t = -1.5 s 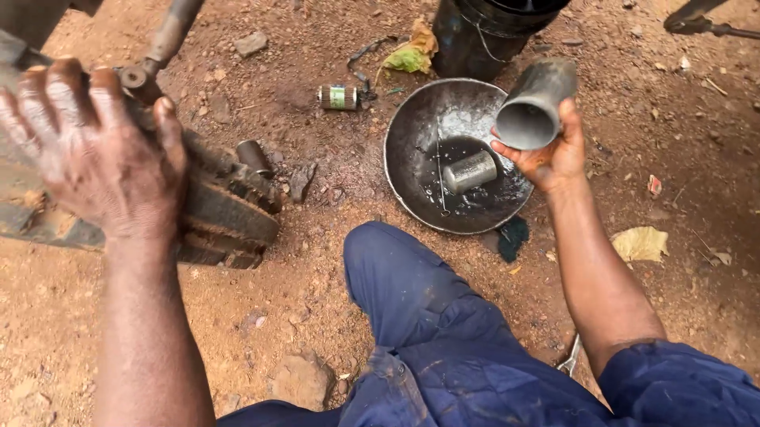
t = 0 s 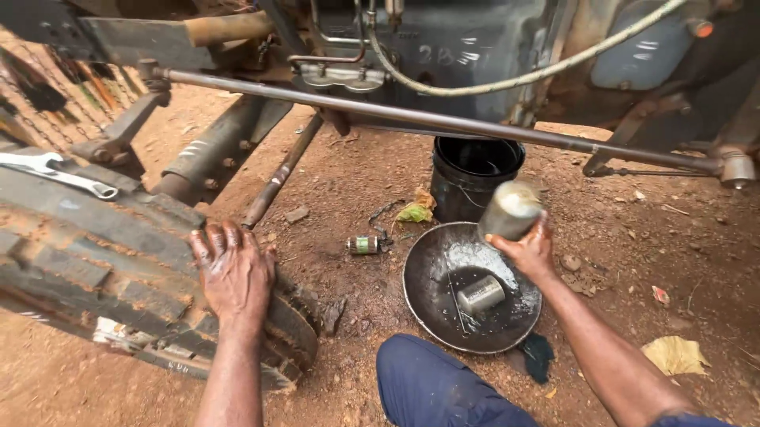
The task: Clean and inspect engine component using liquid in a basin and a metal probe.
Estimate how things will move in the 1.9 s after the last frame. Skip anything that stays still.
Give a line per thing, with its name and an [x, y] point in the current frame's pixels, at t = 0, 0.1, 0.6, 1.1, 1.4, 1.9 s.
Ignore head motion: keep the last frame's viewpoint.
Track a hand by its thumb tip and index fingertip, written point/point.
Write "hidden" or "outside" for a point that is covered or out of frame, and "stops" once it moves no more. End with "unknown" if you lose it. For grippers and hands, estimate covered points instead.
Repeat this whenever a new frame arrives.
gray metal filter housing cup: [509, 212] [500, 211] [513, 216] [509, 217] [522, 224] [508, 226]
left hand: [268, 247]/[235, 228] [269, 243]/[235, 224] [256, 239]/[237, 207] [269, 233]/[249, 210] [266, 237]/[246, 208] [267, 240]/[243, 220]
right hand: [488, 238]/[534, 206] [489, 238]/[534, 209] [489, 247]/[535, 209] [492, 247]/[546, 214] [494, 251]/[541, 216] [491, 255]/[534, 216]

